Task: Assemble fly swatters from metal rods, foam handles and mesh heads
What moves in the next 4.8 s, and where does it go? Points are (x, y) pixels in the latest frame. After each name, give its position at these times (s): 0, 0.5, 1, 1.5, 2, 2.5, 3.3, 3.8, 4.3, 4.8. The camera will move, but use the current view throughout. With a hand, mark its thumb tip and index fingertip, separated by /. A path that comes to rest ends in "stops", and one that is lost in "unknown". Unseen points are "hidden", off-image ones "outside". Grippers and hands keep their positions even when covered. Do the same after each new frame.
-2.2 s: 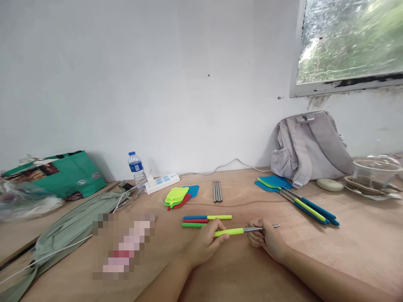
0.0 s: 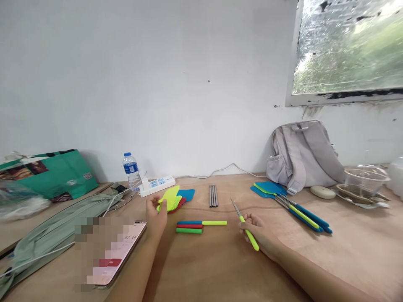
yellow-green foam handle: (249, 234) (244, 225) (249, 230) (247, 236) (248, 237) (246, 244) (254, 228) (256, 228) (254, 231) (254, 225)
metal rod: (236, 208) (228, 205) (224, 230) (225, 241) (224, 243) (225, 255) (233, 234) (233, 229) (232, 232) (232, 225)
yellow-green mesh head: (170, 198) (178, 224) (191, 265) (188, 273) (185, 277) (184, 285) (196, 251) (198, 232) (197, 233) (196, 228)
right hand: (238, 223)/(244, 221) (238, 224)/(237, 221) (243, 236)/(239, 234) (244, 242)/(239, 243) (243, 244)/(241, 244) (239, 252)/(240, 251) (243, 236)/(245, 233) (244, 231)/(250, 232) (241, 232)/(249, 237) (248, 230)/(245, 229)

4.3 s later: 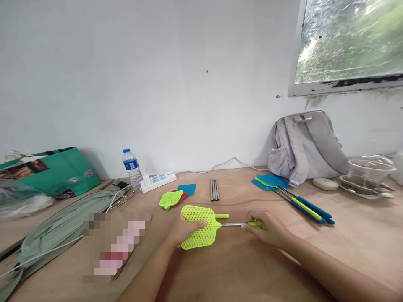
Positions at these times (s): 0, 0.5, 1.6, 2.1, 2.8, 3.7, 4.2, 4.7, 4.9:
yellow-green foam handle: (256, 224) (255, 218) (317, 206) stops
metal rod: (234, 225) (234, 218) (294, 192) stops
yellow-green mesh head: (199, 226) (198, 222) (273, 178) stops
yellow-green foam handle: (220, 216) (220, 216) (220, 216) (216, 216) (217, 217) (212, 207) (220, 218) (226, 225) (217, 219)
metal rod: (217, 190) (217, 190) (217, 190) (217, 190) (228, 193) (257, 204) (259, 209) (254, 213) (244, 211)
left hand: (208, 222)/(203, 214) (197, 206)/(198, 206) (189, 206)/(189, 214) (211, 222)/(215, 213) (211, 218)/(215, 217) (207, 214)/(210, 212) (212, 222)/(216, 222) (221, 229)/(221, 233) (212, 222)/(212, 226)
right hand: (243, 225)/(250, 229) (250, 222)/(247, 222) (248, 212)/(243, 210) (224, 203)/(219, 198) (232, 203)/(233, 204) (247, 207)/(247, 207) (249, 205)/(245, 209) (237, 217)/(242, 223) (235, 227)/(241, 235)

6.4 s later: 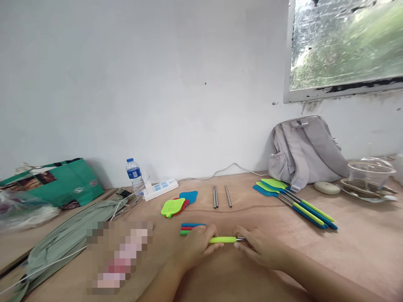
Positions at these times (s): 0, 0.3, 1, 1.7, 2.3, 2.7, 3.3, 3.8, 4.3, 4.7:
yellow-green foam handle: (222, 240) (216, 231) (253, 245) hidden hidden (267, 220) (265, 221) (273, 213) (280, 219) (278, 224)
metal rod: (241, 239) (235, 233) (242, 216) (242, 216) (233, 219) (228, 234) (232, 248) (237, 224) (236, 223) (233, 226)
yellow-green mesh head: (173, 206) (173, 206) (175, 205) (172, 199) (193, 254) (197, 271) (201, 283) (207, 237) (205, 227) (204, 226)
left hand: (221, 244)/(214, 242) (193, 216)/(192, 214) (169, 219)/(178, 211) (167, 205)/(167, 200) (204, 229)/(205, 225) (214, 249)/(216, 245) (219, 271)/(220, 262) (199, 213)/(202, 215) (214, 224)/(208, 216) (212, 224)/(204, 215)
right hand: (237, 243)/(236, 242) (236, 235)/(229, 234) (251, 226)/(244, 232) (253, 220)/(250, 223) (246, 222)/(239, 222) (242, 234)/(239, 236) (238, 248)/(242, 248) (244, 226)/(244, 224) (245, 226)/(241, 224) (242, 227)/(243, 235)

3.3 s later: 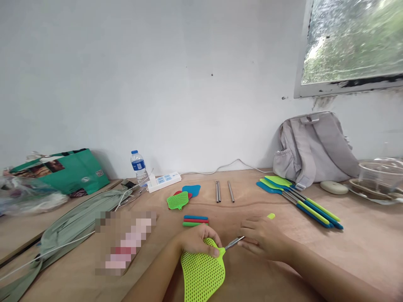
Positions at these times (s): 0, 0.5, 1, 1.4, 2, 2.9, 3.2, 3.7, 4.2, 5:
yellow-green foam handle: (269, 217) (279, 209) (285, 216) (283, 221) (335, 216) (313, 218) stops
metal rod: (235, 242) (240, 219) (239, 218) (236, 220) (285, 190) (286, 199) stops
yellow-green mesh head: (203, 273) (209, 229) (208, 220) (207, 219) (262, 180) (264, 185) stops
green foam handle: (190, 225) (190, 225) (190, 225) (190, 225) (190, 225) (190, 225) (198, 225) (203, 228) (202, 228) (216, 229)
metal rod: (231, 191) (231, 191) (231, 191) (231, 191) (231, 191) (230, 190) (232, 192) (244, 200) (261, 212) (247, 220)
left hand: (220, 262)/(221, 254) (201, 206)/(204, 208) (217, 217)/(210, 209) (215, 217)/(207, 209) (167, 199)/(168, 201) (184, 207)/(185, 206) (196, 222)/(201, 225) (202, 232)/(203, 231) (204, 231)/(206, 229) (217, 230)/(219, 231)
right hand: (240, 242)/(243, 242) (246, 221)/(246, 220) (248, 222)/(243, 219) (244, 222)/(245, 229) (289, 196)/(286, 202) (228, 204)/(225, 198) (229, 200)/(229, 197) unknown

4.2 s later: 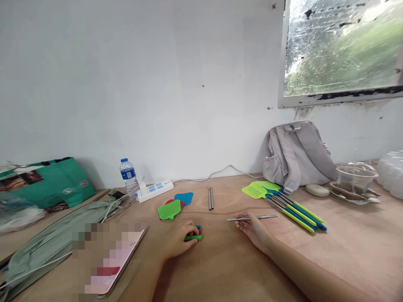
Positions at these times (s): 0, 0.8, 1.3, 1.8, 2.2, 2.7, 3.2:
green foam handle: (193, 237) (207, 238) (213, 240) (219, 247) (219, 242) (227, 230) (234, 235)
metal rod: (252, 218) (238, 227) (241, 230) (244, 241) (242, 236) (251, 220) (247, 212)
left hand: (197, 242)/(199, 240) (210, 240)/(212, 241) (220, 242)/(222, 237) (226, 251)/(225, 249) (225, 246)/(226, 246) (173, 213)/(174, 200) (175, 217)/(175, 208)
right hand: (238, 215)/(239, 216) (229, 227)/(234, 228) (237, 223)/(234, 229) (232, 230)/(232, 248) (229, 228)/(233, 244) (241, 218)/(244, 225) (235, 220)/(239, 222)

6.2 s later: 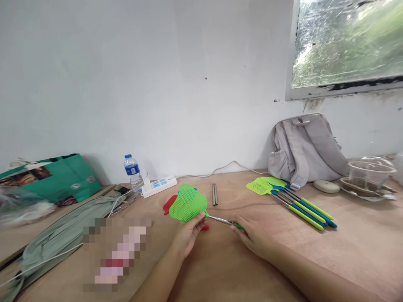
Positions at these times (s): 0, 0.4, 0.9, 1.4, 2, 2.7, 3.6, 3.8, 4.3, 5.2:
green foam handle: (240, 226) (242, 230) (250, 219) (250, 222) (252, 230) (272, 206) (306, 214) stops
metal rod: (220, 220) (223, 221) (232, 213) (232, 223) (230, 229) (252, 194) (282, 197) stops
green mesh head: (188, 205) (192, 207) (202, 202) (200, 228) (199, 227) (228, 182) (260, 186) stops
red foam handle: (204, 227) (204, 227) (204, 227) (204, 227) (204, 227) (204, 227) (204, 227) (204, 227) (193, 227) (192, 228)
metal rod: (216, 195) (216, 195) (216, 195) (216, 195) (216, 195) (216, 195) (216, 195) (216, 195) (213, 194) (237, 185)
left hand: (204, 213)/(201, 212) (211, 216)/(208, 214) (197, 208)/(195, 204) (207, 223)/(206, 218) (209, 229)/(212, 228) (173, 203)/(176, 202) (171, 205)/(175, 208) (184, 213)/(187, 216) (194, 227)/(200, 228) (199, 230)/(204, 231)
right hand: (233, 228)/(229, 227) (232, 229)/(230, 232) (240, 218)/(236, 218) (242, 226)/(234, 222) (240, 230)/(243, 238) (266, 204)/(259, 201) (256, 214)/(249, 213) (232, 219)/(224, 214) (219, 207)/(215, 204) (233, 189)/(237, 192)

